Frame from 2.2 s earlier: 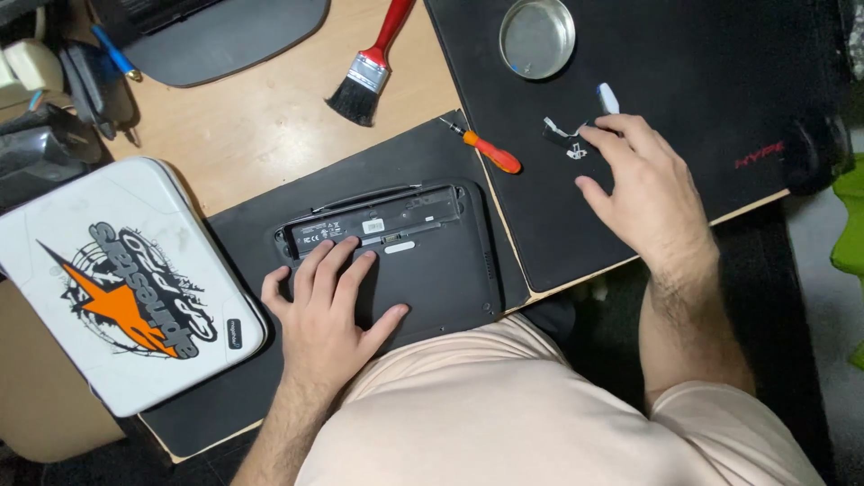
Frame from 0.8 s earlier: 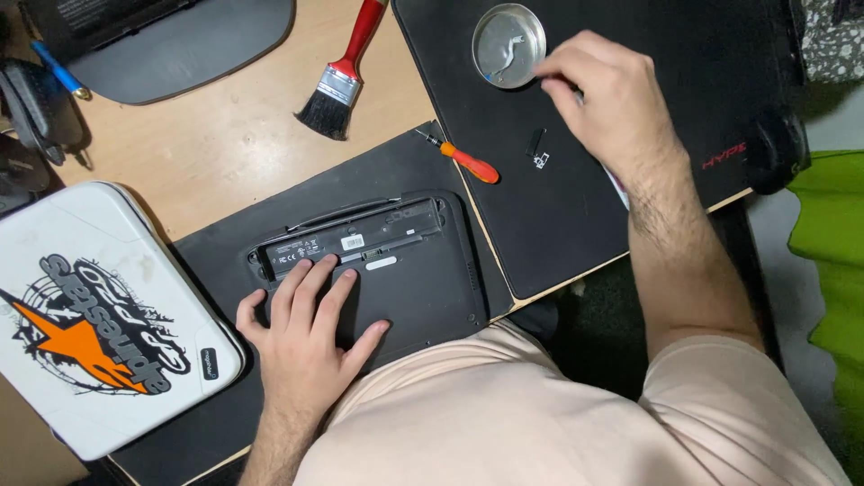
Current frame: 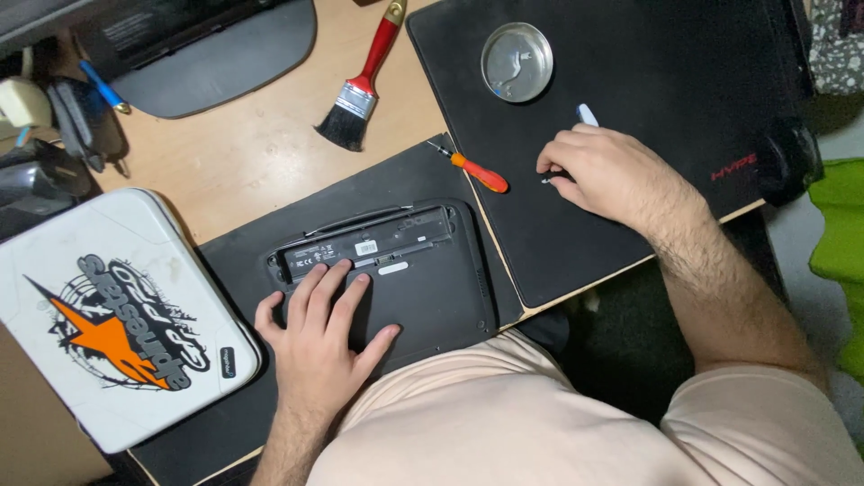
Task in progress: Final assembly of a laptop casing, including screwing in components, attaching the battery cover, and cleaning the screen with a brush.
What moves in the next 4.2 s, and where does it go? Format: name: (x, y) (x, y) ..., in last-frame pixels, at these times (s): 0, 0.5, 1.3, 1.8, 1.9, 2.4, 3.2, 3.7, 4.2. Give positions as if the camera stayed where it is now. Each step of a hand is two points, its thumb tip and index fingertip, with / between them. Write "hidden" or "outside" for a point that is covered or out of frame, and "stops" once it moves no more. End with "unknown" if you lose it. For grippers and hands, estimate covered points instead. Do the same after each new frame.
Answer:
small black and white laptop parts: (551, 177) (569, 131) (559, 37) stops
round metal tin: (517, 62) (517, 62) (568, 33) (574, 28) stops
orange-handled screwdriver: (471, 169) (471, 169) (471, 169) (486, 150) (511, 124) (527, 113) stops
black ribbed laptop battery: hidden hidden hidden hidden hidden hidden (281, 233) (386, 266) (377, 256)
left hand: (395, 321)/(364, 280) (395, 322)/(363, 279) (391, 323)/(361, 284) (365, 319)/(343, 292) (357, 319)/(336, 295) (344, 296)/(335, 285) (201, 306)/(214, 254) (324, 334)/(314, 293) (312, 315)/(287, 294)
right hand: (557, 184)/(549, 171) (561, 141)/(555, 136) (558, 74)/(557, 15) (494, 160)/(478, 152) (517, 141)/(505, 128) (295, 109)/(269, 94) (311, 233)/(288, 213) (423, 267)/(414, 273) (435, 241)/(434, 229)

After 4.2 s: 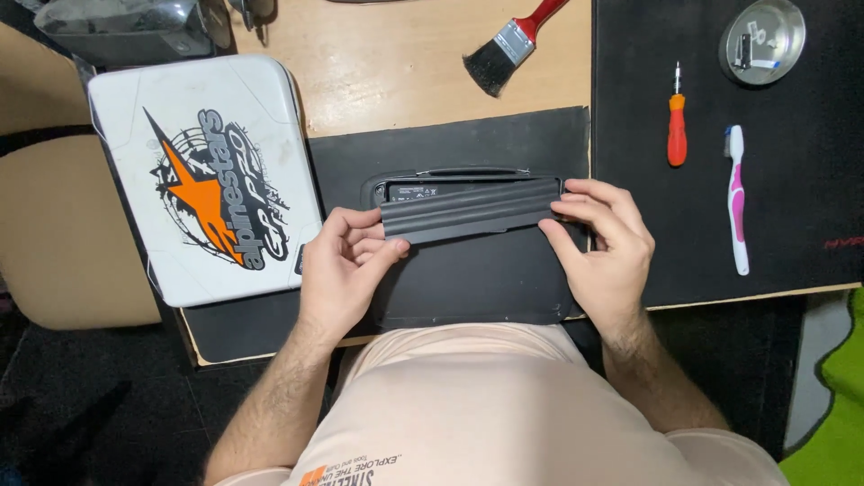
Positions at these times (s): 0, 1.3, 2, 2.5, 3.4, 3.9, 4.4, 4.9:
orange-handled screwdriver: (676, 117) (676, 117) (676, 117) (676, 117) (676, 117) (676, 117) (689, 136) (759, 181)
pink and white toothbrush: (737, 200) (737, 200) (737, 200) (737, 200) (737, 200) (737, 200) (756, 205) (769, 191)
red-handled paintbrush: (525, 30) (525, 30) (525, 30) (525, 30) (518, 46) (814, 164) (799, 163) (799, 163)
black ribbed laptop battery: (471, 211) (477, 200) (483, 195) (481, 190) (512, 200) stops
left hand: (396, 245)/(377, 218) (405, 225)/(388, 202) (416, 215)/(419, 172) (419, 215)/(420, 171) (428, 211)/(427, 169) (429, 214)/(433, 162) (430, 210)/(430, 168) (483, 217)/(460, 159)
right hand: (548, 215)/(555, 202) (557, 221)/(584, 202) (544, 207)/(542, 170) (517, 222)/(517, 165) (524, 50)/(538, 29) (802, 177)/(818, 172) (679, 148)/(702, 131) (754, 188)/(766, 185)

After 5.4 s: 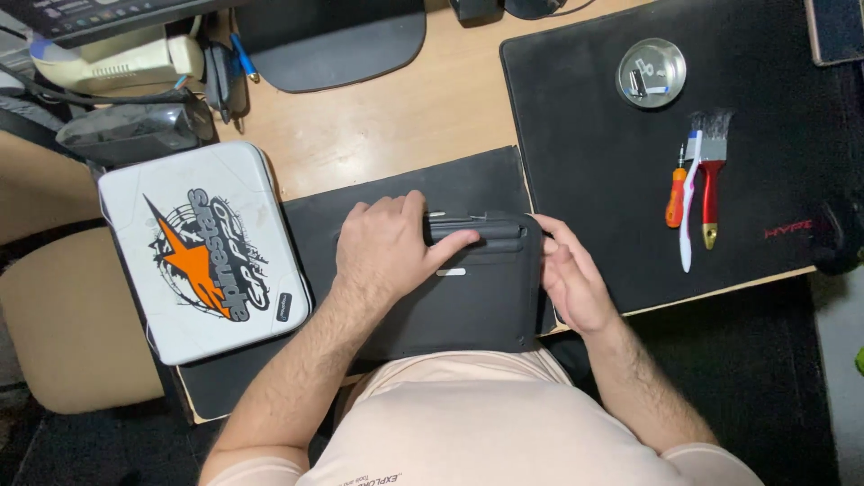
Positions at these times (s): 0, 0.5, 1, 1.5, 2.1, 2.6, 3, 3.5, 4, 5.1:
gray laptop without keyboard: (440, 285) (292, 344) (471, 217) (512, 200) (527, 193) (528, 193) (531, 179) stops
white laptop with orange star sticker: (205, 252) (205, 252) (205, 252) (205, 252) (205, 252) (205, 252) (205, 252) (205, 252) (205, 252) (275, 281)
left hand: (474, 236)/(416, 220) (284, 233)/(315, 224) (379, 235)/(358, 188) (430, 213)/(403, 162) (462, 272)/(464, 172) (448, 275)/(457, 181) outside/(428, 42) (530, 246)/(520, 176) (404, 255)/(409, 241) (313, 387)/(301, 321)
right hand: (558, 240)/(529, 217) (404, 255)/(383, 239) (571, 200)/(590, 163) (588, 206)/(617, 168) (583, 248)/(641, 183) (575, 273)/(651, 220) (570, 272)/(630, 221) (510, 226)/(532, 164) (578, 243)/(600, 259) (396, 288)/(390, 265)

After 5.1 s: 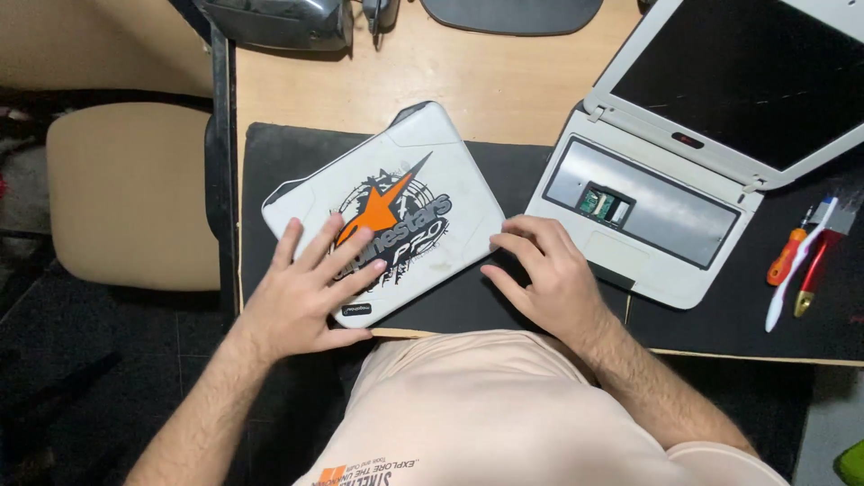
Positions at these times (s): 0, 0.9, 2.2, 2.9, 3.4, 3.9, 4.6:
white laptop with orange star sticker: (383, 219) (369, 198) (397, 176) stops
left hand: (378, 332)/(386, 266) (166, 108)/(191, 58) (375, 261)/(297, 195) (465, 317)/(467, 235) (423, 252)/(400, 209) (406, 251)/(391, 223) (411, 252)/(361, 217)
right hand: (488, 262)/(492, 237) (467, 322)/(482, 249) (495, 229)/(506, 238) (501, 332)/(459, 298) (423, 261)/(426, 210) (405, 269)/(401, 217) (400, 271)/(403, 211)

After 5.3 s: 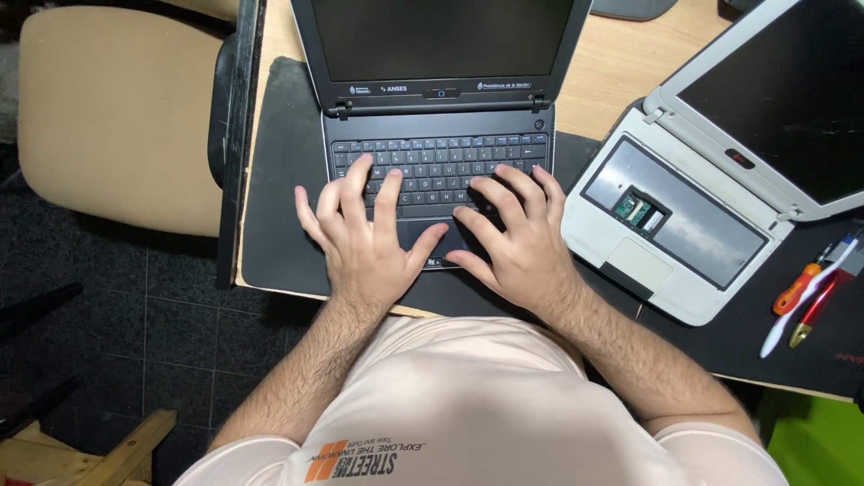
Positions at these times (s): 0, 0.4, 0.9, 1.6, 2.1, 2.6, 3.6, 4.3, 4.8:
left hand: (445, 223)/(397, 172) (445, 231)/(400, 193) (447, 230)/(409, 178) (452, 229)/(410, 175) (455, 235)/(407, 174) (431, 248)/(424, 245) (446, 247)/(422, 199) (449, 255)/(402, 202) (446, 255)/(409, 201)
right hand: (444, 256)/(458, 211) (440, 259)/(456, 212) (438, 255)/(455, 208) (439, 265)/(455, 203) (436, 258)/(453, 187) (461, 255)/(503, 184) (462, 249)/(465, 222) (442, 254)/(446, 200) (440, 273)/(462, 192)

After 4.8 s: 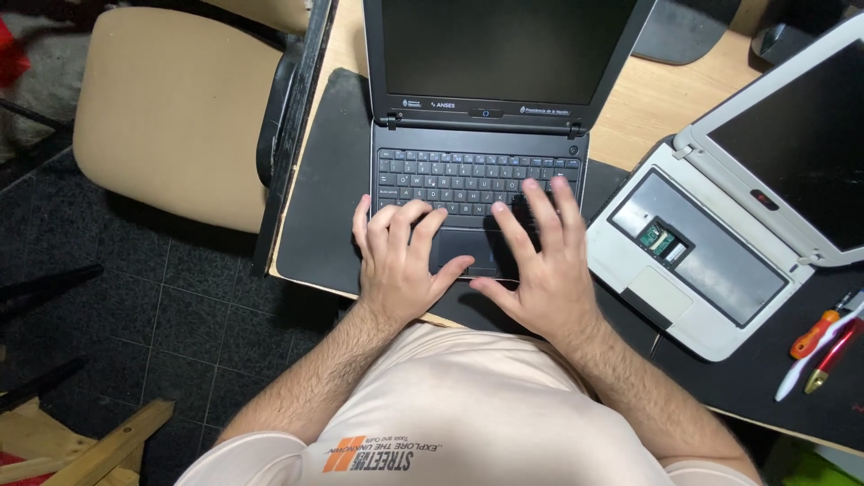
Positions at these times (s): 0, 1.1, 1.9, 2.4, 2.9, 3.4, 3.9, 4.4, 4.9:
red-handled paintbrush: (846, 340) (846, 340) (846, 340) (855, 328) (694, 254) (406, 121) (461, 94) (566, 39) (618, 51)
white laptop with orange star sticker: (479, 163) (480, 159) (467, 165) (445, 161) (479, 161) (478, 153) (478, 163) stops
left hand: (474, 264)/(443, 210) (380, 27)/outside (352, 24)/(370, 20) (345, 32)/(348, 14) (356, 32)/(371, 2) (360, 38)/(377, 73) (363, 42)/(397, 61) (361, 54)/(389, 47) (361, 53)/(383, 61)
right hand: (466, 281)/(495, 206) (607, 65)/(586, 53) (662, 178)/(707, 148) (827, 358)/(846, 364) unknown

